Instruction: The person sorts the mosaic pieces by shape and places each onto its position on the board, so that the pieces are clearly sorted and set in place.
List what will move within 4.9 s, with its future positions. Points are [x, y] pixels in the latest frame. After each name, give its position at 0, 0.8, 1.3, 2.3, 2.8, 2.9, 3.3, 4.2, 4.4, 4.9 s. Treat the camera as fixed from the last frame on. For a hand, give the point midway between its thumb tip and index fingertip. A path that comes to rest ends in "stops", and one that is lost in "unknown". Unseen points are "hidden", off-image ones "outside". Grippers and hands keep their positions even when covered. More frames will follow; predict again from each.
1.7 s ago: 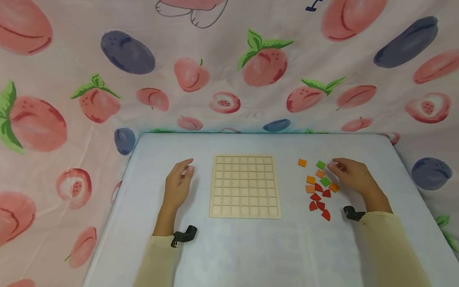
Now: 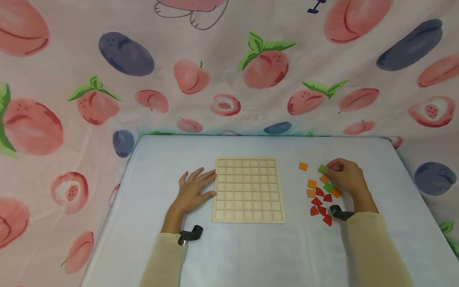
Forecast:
green square tile: [323, 169] [285, 167] [253, 170] [224, 173] [225, 175] [223, 175] stops
right hand: [326, 168] [288, 165] [256, 168] [226, 170] [226, 172] stops

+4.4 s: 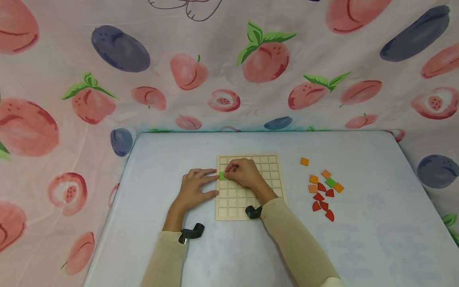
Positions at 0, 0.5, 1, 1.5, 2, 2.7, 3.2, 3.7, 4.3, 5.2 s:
orange square tile: [305, 161] [305, 161] [305, 161] [305, 161] [305, 161] [304, 164] [304, 166] [302, 165] [263, 168] [233, 171]
right hand: [226, 174] [227, 172] [245, 168] [282, 162] [302, 162] [306, 165] [308, 168] [307, 164] [266, 166] [237, 169]

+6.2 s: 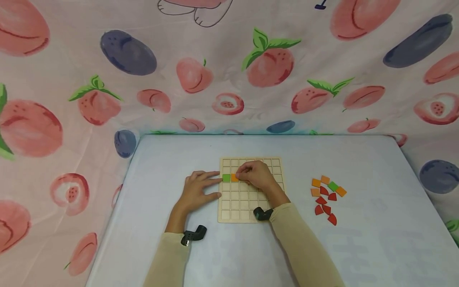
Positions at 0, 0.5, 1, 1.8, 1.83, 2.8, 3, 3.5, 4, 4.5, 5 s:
right hand: [237, 175] [237, 175] [237, 175] [248, 172] [249, 172] [306, 175] [317, 177] [340, 183] [340, 188] [339, 190] [337, 186]

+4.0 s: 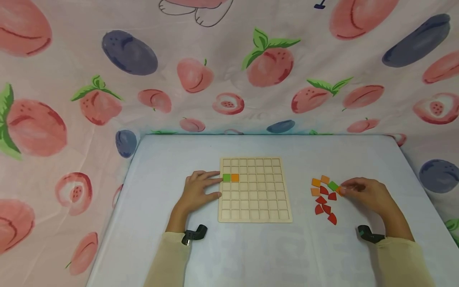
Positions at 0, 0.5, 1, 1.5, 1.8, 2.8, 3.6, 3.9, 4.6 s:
orange square tile: [341, 191] [340, 189] [339, 187] [324, 179] [315, 178] [277, 177] [258, 176] [250, 178] [245, 176]
right hand: [340, 188] [339, 189] [338, 185] [326, 177] [314, 176] [280, 174] [261, 174] [253, 176] [246, 173]

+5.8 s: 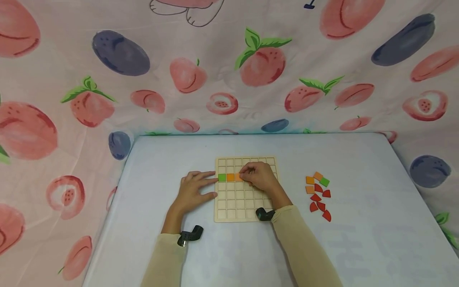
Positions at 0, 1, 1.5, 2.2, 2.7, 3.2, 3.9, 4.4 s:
right hand: [240, 175] [241, 174] [259, 172] [303, 170] [323, 177] [326, 182] stops

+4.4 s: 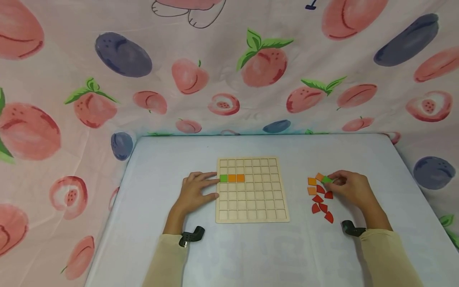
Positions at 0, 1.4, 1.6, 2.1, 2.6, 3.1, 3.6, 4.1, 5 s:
green square tile: [326, 180] [291, 173] [286, 172] [272, 172] [259, 172] [251, 172] [250, 175] stops
right hand: [328, 182] [294, 172] [288, 172] [274, 171] [261, 170] [253, 171] [252, 173] stops

